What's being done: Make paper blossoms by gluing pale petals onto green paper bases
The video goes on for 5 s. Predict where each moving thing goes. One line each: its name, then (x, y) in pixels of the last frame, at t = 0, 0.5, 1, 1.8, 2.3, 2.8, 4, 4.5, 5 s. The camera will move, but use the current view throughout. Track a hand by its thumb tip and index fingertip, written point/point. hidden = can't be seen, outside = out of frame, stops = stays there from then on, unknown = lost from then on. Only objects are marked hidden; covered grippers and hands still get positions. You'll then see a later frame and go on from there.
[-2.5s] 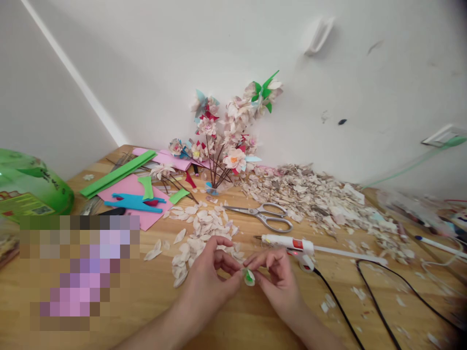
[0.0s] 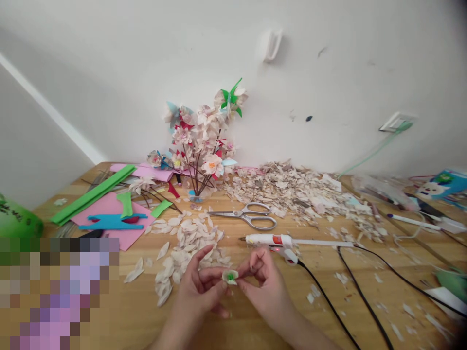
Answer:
small paper blossom with green base: (231, 277) (234, 286) (235, 283) (235, 281) (234, 288) (240, 257) (224, 289) stops
left hand: (233, 277)/(210, 247) (239, 284)/(202, 243) (236, 284)/(200, 244) (227, 278)/(203, 242) (235, 283)/(210, 247) (221, 266)/(202, 243) (166, 223)/(162, 218) (177, 236)/(173, 236) (176, 250)/(164, 265)
right hand: (233, 276)/(252, 269) (239, 277)/(256, 279) (236, 276)/(258, 277) (234, 276)/(257, 275) (239, 279)/(258, 282) (237, 269)/(254, 260) (247, 300)/(230, 265) (244, 261)/(244, 258) (239, 272)/(244, 285)

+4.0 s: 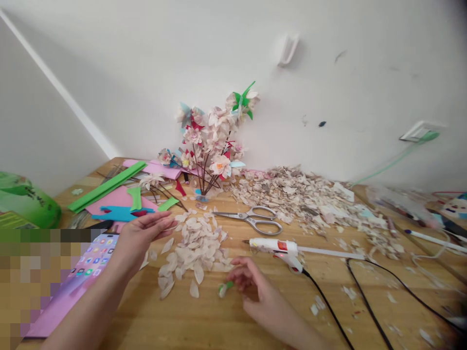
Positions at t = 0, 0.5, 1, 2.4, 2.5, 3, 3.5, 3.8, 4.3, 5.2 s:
left hand: (173, 218)/(170, 213) (182, 232)/(179, 232) (181, 245)/(168, 258) (150, 209)/(139, 198) (147, 208)/(136, 199) (151, 213)/(148, 204) (185, 246)/(188, 227) (175, 235)/(182, 218) (169, 246)/(190, 228) (195, 238)/(192, 225)
right hand: (247, 302)/(232, 266) (247, 263)/(247, 260) (242, 273)/(245, 287) (189, 260)/(180, 246) (178, 266)/(166, 255) (195, 248)/(183, 238) (204, 239)/(196, 218) (210, 224)/(209, 207) (210, 239)/(200, 223) (199, 244)/(206, 228)

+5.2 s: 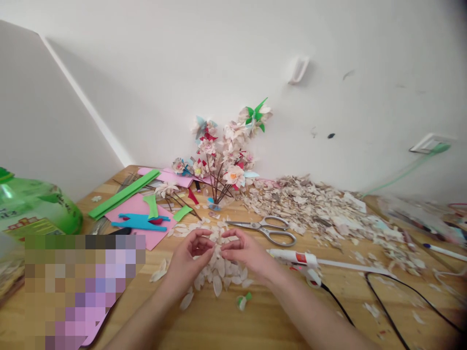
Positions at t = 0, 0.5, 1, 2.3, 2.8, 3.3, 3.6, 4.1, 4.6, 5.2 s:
white hot glue gun: (294, 258) (294, 258) (294, 258) (293, 258) (299, 260) (285, 273) (273, 281) stops
pale petal: (217, 248) (216, 248) (219, 251) (224, 254) stops
left hand: (216, 248)/(210, 234) (217, 247)/(207, 231) (222, 251)/(216, 234) (228, 255)/(218, 239) (227, 254)/(217, 242) (227, 254)/(216, 243) (227, 254)/(215, 242) stops
right hand: (220, 254)/(224, 238) (220, 251)/(228, 234) (223, 244)/(232, 230) (315, 282)/(310, 265) (285, 274)/(281, 269) (272, 287)/(271, 278) (261, 293)/(267, 294) (260, 291)/(271, 295) stops

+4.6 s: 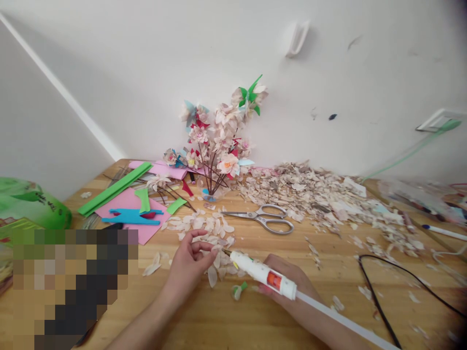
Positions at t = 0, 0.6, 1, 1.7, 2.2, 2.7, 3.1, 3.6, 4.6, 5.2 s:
small paper blossom with green base: (239, 290) (239, 290) (239, 290) (239, 290) (239, 290) (239, 290) (238, 289) (251, 266) (243, 284) (242, 282)
white hot glue gun: (264, 274) (264, 275) (265, 275) (266, 275) (281, 244) (281, 240) stops
pale petal: (218, 248) (218, 248) (218, 249) (218, 249) (216, 245) (216, 244) (217, 246) (220, 251) (233, 277) (234, 278)
left hand: (218, 247)/(206, 234) (219, 247)/(206, 233) (220, 247)/(206, 234) (221, 247)/(207, 233) (216, 243)/(203, 232) (216, 243)/(203, 232) (218, 244)/(204, 232) (220, 249)/(207, 234) (237, 280)/(225, 254) (237, 284)/(228, 251)
right hand: (254, 284)/(266, 287) (252, 283)/(267, 286) (252, 285)/(266, 286) (256, 284)/(271, 288) (276, 253)/(272, 245) (303, 281)/(317, 287) (253, 287)/(241, 285) (250, 273)/(258, 257) (249, 279)/(257, 274) (247, 279)/(257, 274)

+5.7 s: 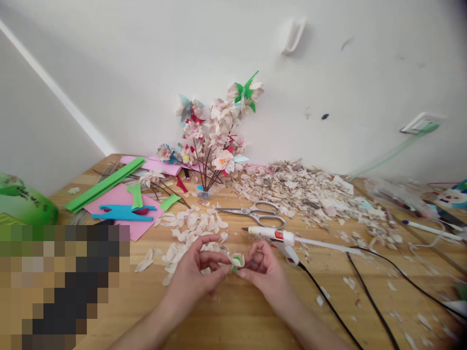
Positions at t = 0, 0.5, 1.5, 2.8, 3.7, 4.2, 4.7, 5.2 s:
small paper blossom with green base: (238, 261) (235, 263) (234, 274) (226, 287) stops
left hand: (233, 267)/(218, 239) (232, 266)/(215, 241) (235, 275)/(217, 245) (124, 207)/(164, 198) (183, 256)/(200, 234) (198, 245)/(202, 221) (203, 228)/(212, 202) (193, 231)/(203, 206)
right hand: (237, 269)/(252, 257) (234, 269)/(252, 258) (235, 273)/(250, 262) (242, 293)/(233, 272) (285, 281)/(292, 291) (273, 250)/(274, 235) (268, 245)/(265, 242) (269, 247)/(267, 243)

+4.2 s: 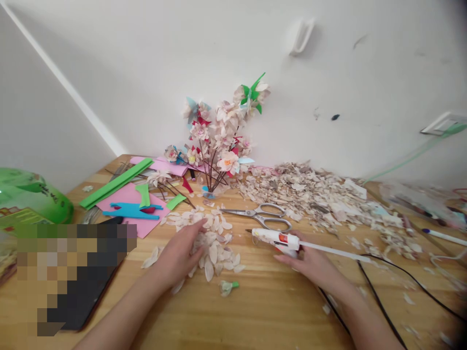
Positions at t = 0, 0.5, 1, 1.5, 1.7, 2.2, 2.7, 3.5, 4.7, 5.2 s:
left hand: (202, 244)/(207, 221) (207, 228)/(216, 202) (197, 231)/(207, 206) (212, 262)/(217, 226) (208, 248)/(215, 222) (201, 245)/(214, 228) (202, 245)/(212, 224) (206, 226)/(202, 211) (205, 227)/(210, 219) (164, 203)/(158, 203)
right hand: (278, 254)/(279, 238) (273, 248)/(270, 245) (273, 250)/(271, 246) (274, 250)/(271, 246) (274, 249)/(271, 245) (275, 249)/(273, 245) (274, 249)/(274, 247) (274, 249)/(273, 246) (252, 274)/(252, 267) (233, 266)/(244, 250)

